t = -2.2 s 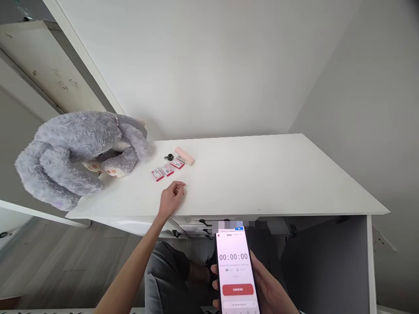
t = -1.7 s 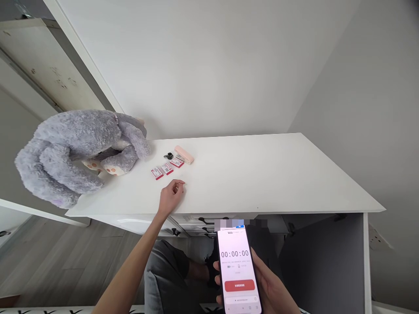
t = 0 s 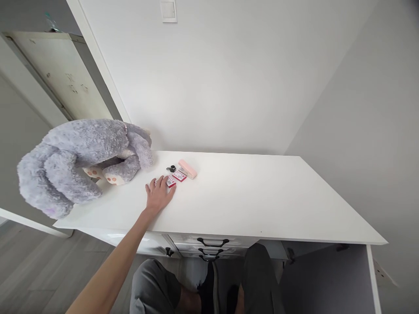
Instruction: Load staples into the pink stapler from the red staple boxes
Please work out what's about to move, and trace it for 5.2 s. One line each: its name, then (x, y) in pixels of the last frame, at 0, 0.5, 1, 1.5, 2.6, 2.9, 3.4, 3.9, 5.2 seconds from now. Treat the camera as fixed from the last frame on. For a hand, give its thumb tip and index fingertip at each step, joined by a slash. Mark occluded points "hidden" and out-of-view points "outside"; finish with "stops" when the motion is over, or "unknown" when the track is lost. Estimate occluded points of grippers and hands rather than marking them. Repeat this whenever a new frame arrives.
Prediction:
pink stapler: (187, 168) (185, 168) (209, 184) (211, 196) (218, 197) (223, 196) stops
red and white staple box: (170, 181) (170, 182) (170, 181) (179, 180) (179, 180) (179, 180) (179, 180) (179, 180) (185, 196)
left hand: (174, 186)/(169, 177) (172, 187)/(168, 179) (181, 193)/(177, 178) (204, 199)/(204, 198) (209, 206)/(207, 201) (205, 205)/(208, 202) (204, 200)/(206, 194) (192, 195)/(191, 184) (186, 198)/(183, 193)

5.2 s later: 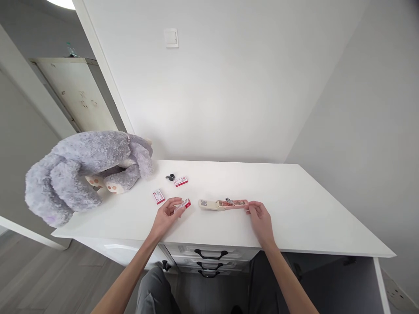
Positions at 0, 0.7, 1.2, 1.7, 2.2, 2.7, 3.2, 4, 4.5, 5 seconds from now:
red and white staple box: (183, 205) (202, 218) (203, 221) (202, 223) (206, 225) (208, 225) (212, 221) (217, 225) stops
left hand: (184, 206)/(182, 202) (206, 224)/(203, 214) (206, 227)/(205, 216) (208, 230)/(206, 219) (211, 234)/(210, 218) (205, 220)/(209, 219) (207, 223)/(206, 215) (208, 229)/(207, 216) stops
right hand: (250, 205)/(248, 206) (221, 220)/(220, 218) (221, 228)/(213, 222) (218, 230)/(211, 226) (217, 228)/(212, 224) (218, 228)/(216, 218) (219, 228)/(218, 216) (236, 202)/(229, 202) (233, 204)/(227, 204) (235, 201)/(232, 204)

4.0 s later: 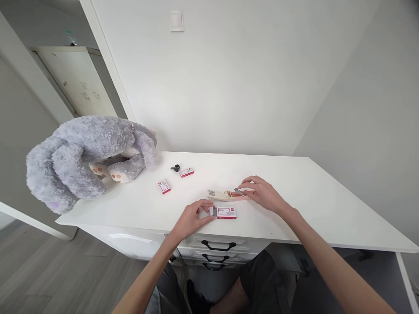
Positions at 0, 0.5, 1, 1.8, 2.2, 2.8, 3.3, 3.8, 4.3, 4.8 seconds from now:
red and white staple box: (225, 213) (225, 212) (225, 212) (223, 216) (223, 216) (224, 213) (223, 213) (221, 214) (221, 215) (178, 195)
left hand: (215, 217)/(214, 205) (214, 216)/(213, 206) (215, 215)/(213, 206) (211, 213)/(209, 200) (211, 213)/(209, 200) (215, 216)/(211, 205) (218, 220)/(216, 215) (219, 225)/(214, 208) (220, 224)/(216, 209) (177, 200)/(173, 194)
right hand: (245, 190)/(237, 190) (241, 192)/(235, 193) (244, 190)/(240, 193) (221, 206)/(220, 209) (217, 208)/(214, 209) (223, 218)/(219, 207) (223, 218)/(218, 209) (221, 221)/(219, 212) (221, 222)/(219, 210) (227, 214)/(221, 201)

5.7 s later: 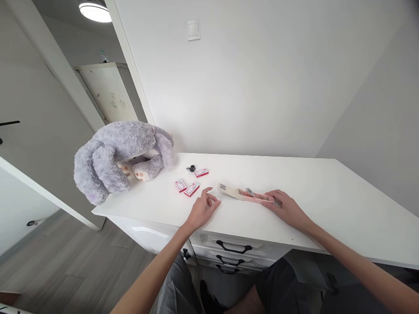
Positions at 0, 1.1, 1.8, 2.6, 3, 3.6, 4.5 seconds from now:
pink stapler: (245, 194) (234, 192) (225, 189) (209, 182) (208, 183) (207, 178) (208, 176)
left hand: (219, 202)/(214, 189) (220, 194)/(220, 191) (220, 197)/(220, 192) (210, 188)/(203, 187) (209, 188)/(203, 187) (207, 185)/(201, 183) (211, 185)/(207, 171)
right hand: (264, 202)/(263, 198) (248, 181)/(243, 181) (225, 187)/(226, 187) (256, 189)/(254, 184) (259, 193)/(255, 190) stops

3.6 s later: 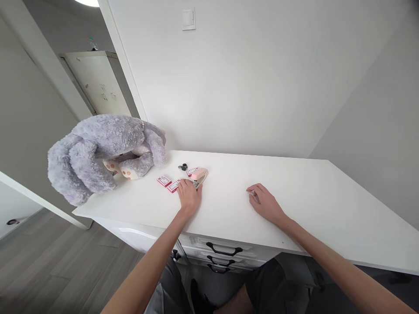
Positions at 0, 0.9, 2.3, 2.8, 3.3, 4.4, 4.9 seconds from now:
left hand: (199, 185)/(192, 183) (203, 186)/(198, 171) (208, 191)/(210, 186) (204, 198)/(205, 202) stops

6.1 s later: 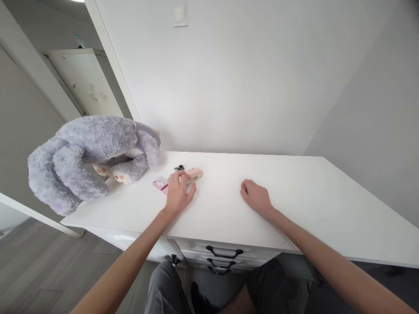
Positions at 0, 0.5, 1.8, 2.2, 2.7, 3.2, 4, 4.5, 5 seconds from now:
pink stapler: (192, 176) (192, 175) (224, 193) (224, 195) (224, 196) (225, 197) stops
left hand: (193, 184)/(191, 179) (188, 178)/(185, 173) (216, 199)/(212, 188) (214, 196)/(211, 188) (217, 201)/(211, 192) (219, 204)/(213, 194) (220, 205)/(215, 195) stops
right hand: (247, 189)/(244, 191) (247, 189)/(244, 190) (240, 187)/(237, 185) (222, 199)/(222, 190) (223, 199)/(223, 194) (224, 199)/(224, 194) stops

